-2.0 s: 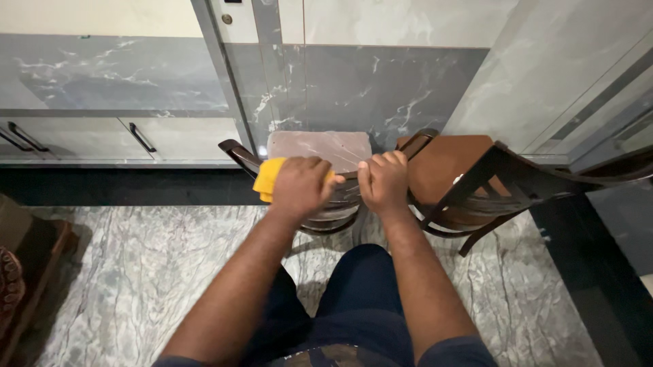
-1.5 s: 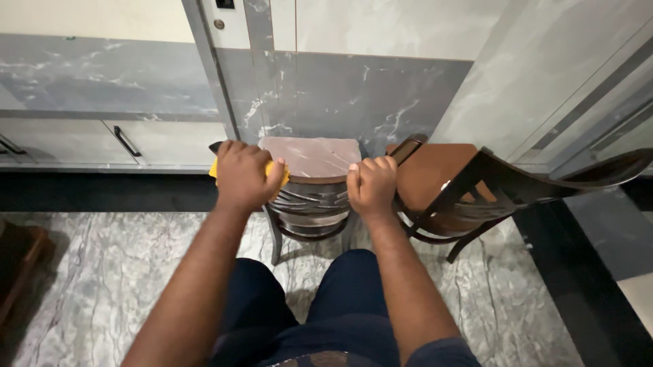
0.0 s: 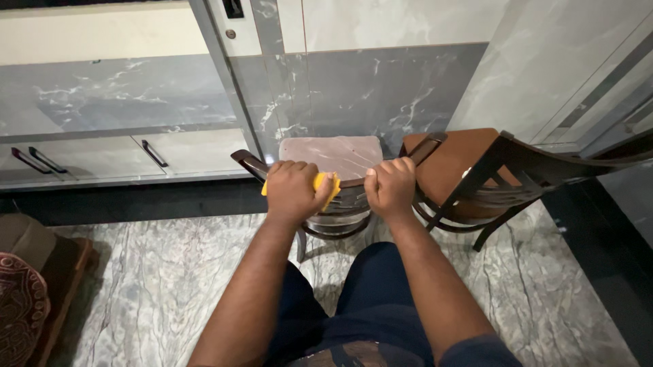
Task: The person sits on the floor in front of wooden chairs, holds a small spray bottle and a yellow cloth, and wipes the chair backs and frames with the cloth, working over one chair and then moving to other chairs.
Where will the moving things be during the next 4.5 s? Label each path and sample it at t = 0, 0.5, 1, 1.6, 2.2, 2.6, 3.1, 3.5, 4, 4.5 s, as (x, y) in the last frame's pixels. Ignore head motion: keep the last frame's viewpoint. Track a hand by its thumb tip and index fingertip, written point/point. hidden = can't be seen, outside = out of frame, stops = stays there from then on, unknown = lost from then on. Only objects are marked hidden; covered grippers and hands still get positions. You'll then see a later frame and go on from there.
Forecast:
yellow cloth: (314, 185) (294, 179) (296, 186) (296, 189) (296, 199) (299, 211) (305, 236) (301, 216) (297, 187) (300, 181)
dark wooden chair with plastic-covered pinkish seat: (335, 191) (334, 190) (333, 194) (334, 195) (333, 200) (334, 206) (335, 222) (334, 211) (332, 196) (330, 193)
left hand: (330, 176)/(313, 178) (309, 166)/(296, 169) (311, 172)/(299, 178) (322, 183)/(300, 182) (321, 192)/(302, 191) (322, 204)/(303, 203) (325, 230)/(304, 230) (324, 209)/(303, 208) (321, 179)/(303, 180) (323, 167)/(305, 169)
right hand: (369, 169)/(374, 179) (366, 169)/(372, 178) (372, 173)/(375, 181) (357, 211)/(370, 184) (374, 204)/(376, 192) (380, 216)/(379, 204) (376, 246)/(382, 228) (378, 222)/(380, 208) (368, 202)/(375, 181) (357, 198)/(366, 168)

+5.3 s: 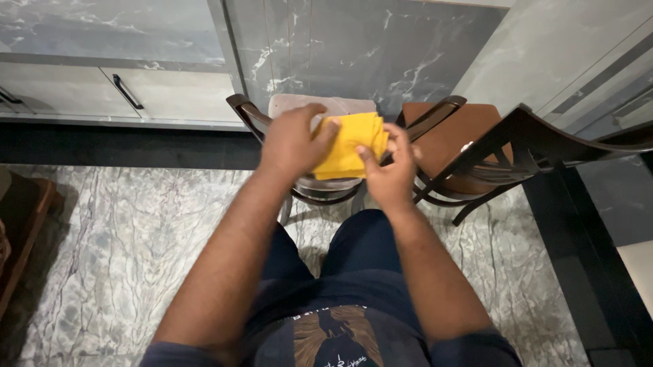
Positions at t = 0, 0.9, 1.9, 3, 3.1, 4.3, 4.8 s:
yellow cloth: (348, 145) (375, 144) (408, 142) (366, 165) (364, 166) (357, 171) (308, 192)
left hand: (336, 121)/(323, 109) (316, 128)/(305, 140) (317, 123)/(305, 137) (322, 123)/(311, 129) stops
right hand: (359, 148)/(381, 124) (364, 162)/(356, 138) (396, 166)/(409, 136) (356, 180)/(357, 158) (357, 188)/(354, 160) (358, 197)/(354, 162) (315, 179)/(311, 172)

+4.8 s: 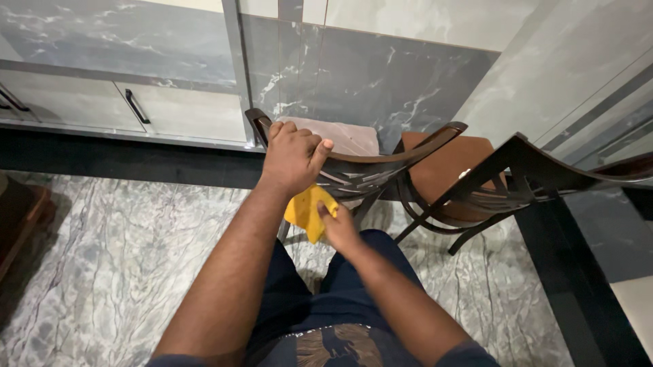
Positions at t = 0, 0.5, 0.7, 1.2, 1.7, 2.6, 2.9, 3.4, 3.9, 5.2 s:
yellow cloth: (309, 210) (432, 189) (447, 164) (362, 156) (414, 150) (379, 158) (397, 154) (355, 158) (370, 160) (350, 164)
left hand: (331, 143)/(320, 148) (334, 146)/(315, 151) (339, 156)/(314, 152) (327, 169)/(310, 155) (334, 168)/(310, 150) (335, 169)/(312, 151) (335, 168)/(312, 151) (325, 146)/(314, 150) (327, 147)/(318, 148) (334, 148)/(331, 129)
right hand: (317, 198)/(313, 191) (439, 194)/(439, 187) (435, 178)/(462, 159) (345, 185)/(344, 150) (400, 176)/(399, 147) (363, 179)/(363, 152) (373, 177)/(380, 150) (319, 184)/(335, 146) (339, 186)/(354, 150) (389, 142)/(391, 157)

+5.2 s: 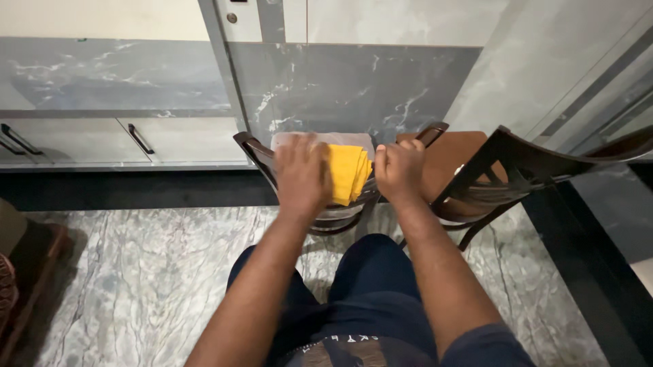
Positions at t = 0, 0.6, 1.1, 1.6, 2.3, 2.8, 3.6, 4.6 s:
yellow cloth: (343, 173) (279, 167) (262, 159) (298, 164) (299, 187) (295, 188) (318, 207) (336, 205)
left hand: (326, 159)/(321, 142) (342, 157)/(327, 156) (321, 158)/(304, 153) (331, 177)/(319, 155) (292, 177)/(297, 173) (289, 179)/(291, 176) (294, 190)/(310, 185) (338, 206)/(337, 195)

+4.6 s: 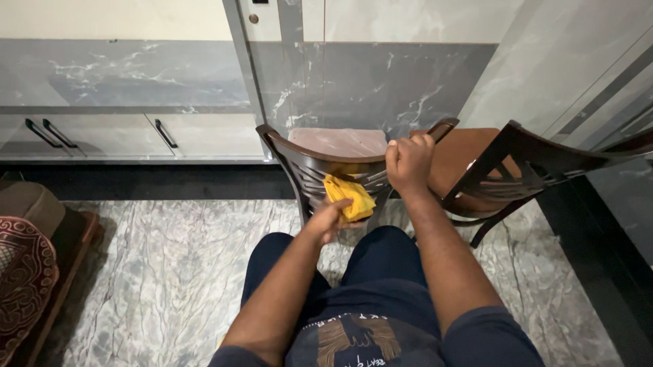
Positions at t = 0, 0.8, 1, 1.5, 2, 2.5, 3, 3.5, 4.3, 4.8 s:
yellow cloth: (349, 198) (354, 200) (353, 199) (328, 194) (341, 197) (345, 201) (376, 211) (383, 196) (381, 188) (375, 194)
left hand: (351, 199)/(350, 189) (358, 201)/(360, 198) (355, 205)/(355, 202) (322, 192)/(322, 186) (335, 195)/(328, 184) (344, 208)/(337, 194) (372, 238)/(369, 215) (337, 128)/(333, 118) (344, 143)/(330, 144) (345, 142)/(330, 144)
right hand: (390, 143)/(396, 155) (390, 142)/(394, 153) (390, 141)/(395, 154) (391, 142)/(397, 155) (390, 143)/(395, 157) (377, 193)/(394, 179) (370, 204)/(363, 202) (385, 185)/(384, 185) (391, 173)/(396, 167) (377, 181)/(378, 175)

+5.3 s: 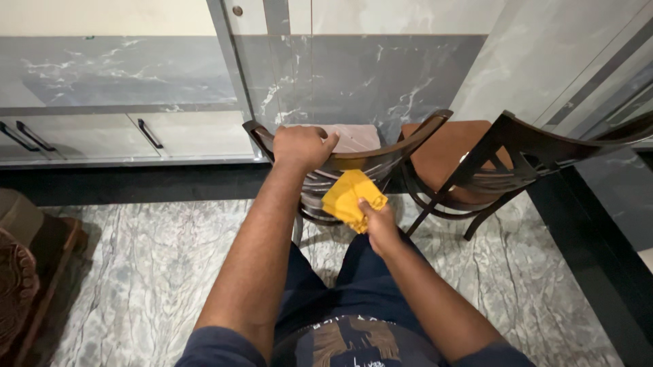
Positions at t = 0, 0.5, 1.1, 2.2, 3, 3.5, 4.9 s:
yellow cloth: (353, 199) (360, 193) (365, 196) (346, 188) (368, 191) (411, 143) (357, 154)
left hand: (336, 137)/(321, 139) (336, 136)/(321, 139) (336, 136)/(321, 140) (336, 137)/(320, 141) (335, 137)/(319, 142) (336, 130)/(320, 143) (330, 137)/(318, 152)
right hand: (359, 198)/(355, 192) (365, 182)/(359, 177) (371, 187)/(367, 182) (352, 211)/(346, 185) (373, 195)/(377, 179) (410, 172)/(412, 146) (322, 171)/(329, 153)

